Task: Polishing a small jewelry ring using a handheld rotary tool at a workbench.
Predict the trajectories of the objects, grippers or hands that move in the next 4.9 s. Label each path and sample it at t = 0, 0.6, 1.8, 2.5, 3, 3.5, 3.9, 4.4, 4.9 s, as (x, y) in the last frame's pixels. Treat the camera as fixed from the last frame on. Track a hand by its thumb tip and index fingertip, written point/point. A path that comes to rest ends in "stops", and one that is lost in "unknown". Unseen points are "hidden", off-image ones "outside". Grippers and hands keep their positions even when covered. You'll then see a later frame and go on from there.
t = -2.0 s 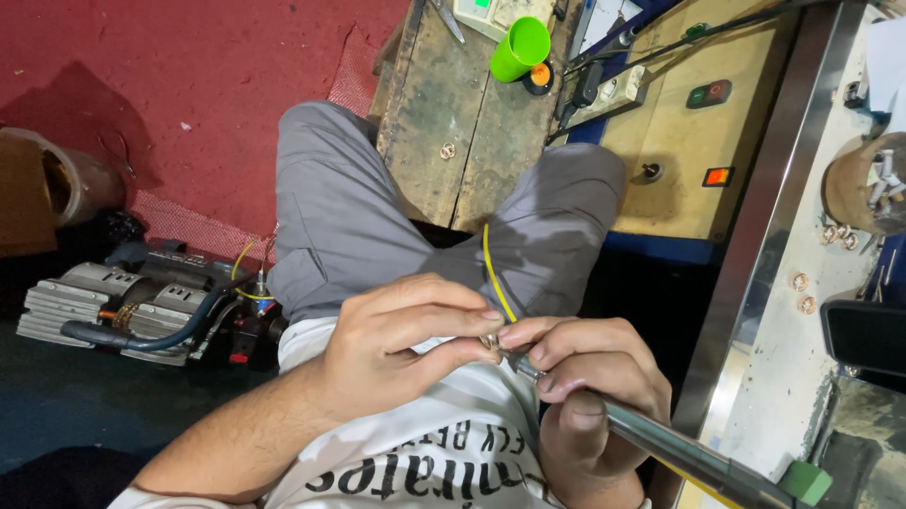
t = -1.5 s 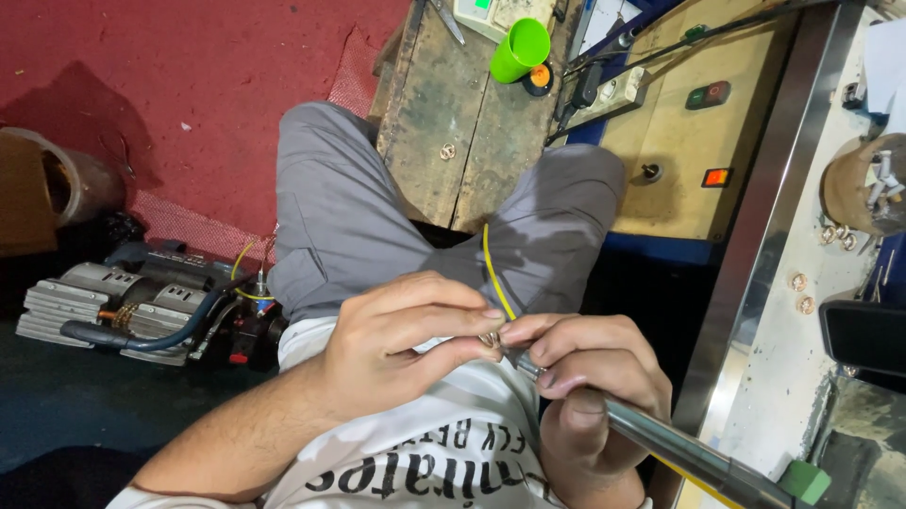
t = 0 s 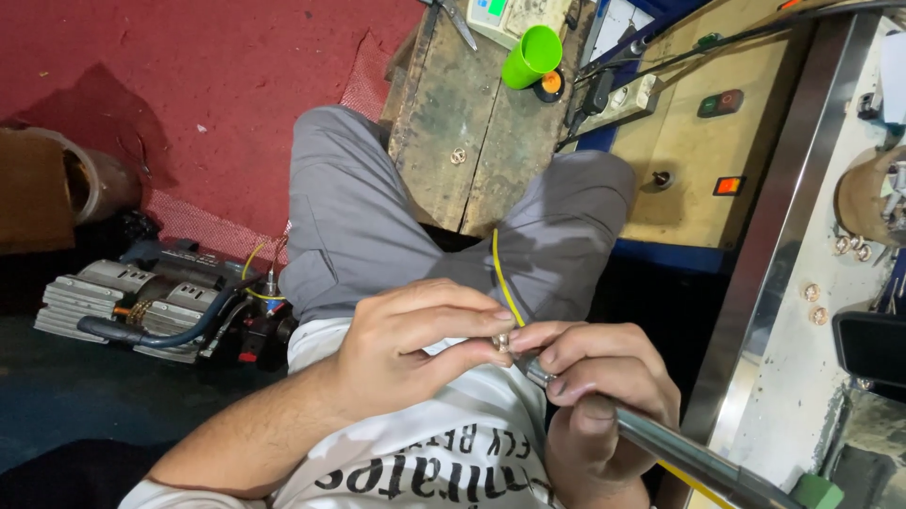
metal handheld rotary tool with yellow hose: (660, 440) (664, 444) (665, 435) (640, 428) (706, 433) (682, 443) (674, 450) stops
left hand: (502, 355)/(505, 327) (508, 363)/(505, 330) (509, 361)/(504, 323) (504, 344)/(505, 312) (508, 349)/(508, 310) (514, 364)/(513, 319) stops
right hand: (608, 411)/(559, 394) (611, 409)/(563, 395) (621, 414)/(570, 386) (600, 379)/(597, 365) (661, 419)/(596, 377) (643, 436)/(582, 383) (634, 436)/(577, 397) (619, 432)/(568, 399) (615, 428)/(566, 397)

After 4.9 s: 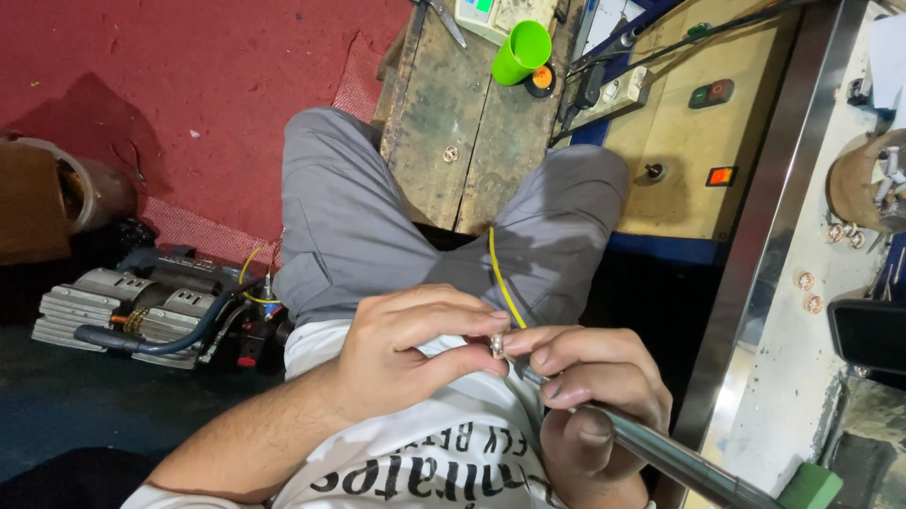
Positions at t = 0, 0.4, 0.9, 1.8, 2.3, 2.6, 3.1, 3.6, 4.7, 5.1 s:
right hand: (602, 425)/(556, 395) (603, 426)/(556, 391) (603, 422)/(557, 388) (599, 415)/(557, 388) (600, 417)/(554, 383) (600, 408)/(556, 386) (604, 400)/(558, 384) (602, 403)/(556, 386) (595, 401)/(550, 392) (601, 404)/(553, 393)

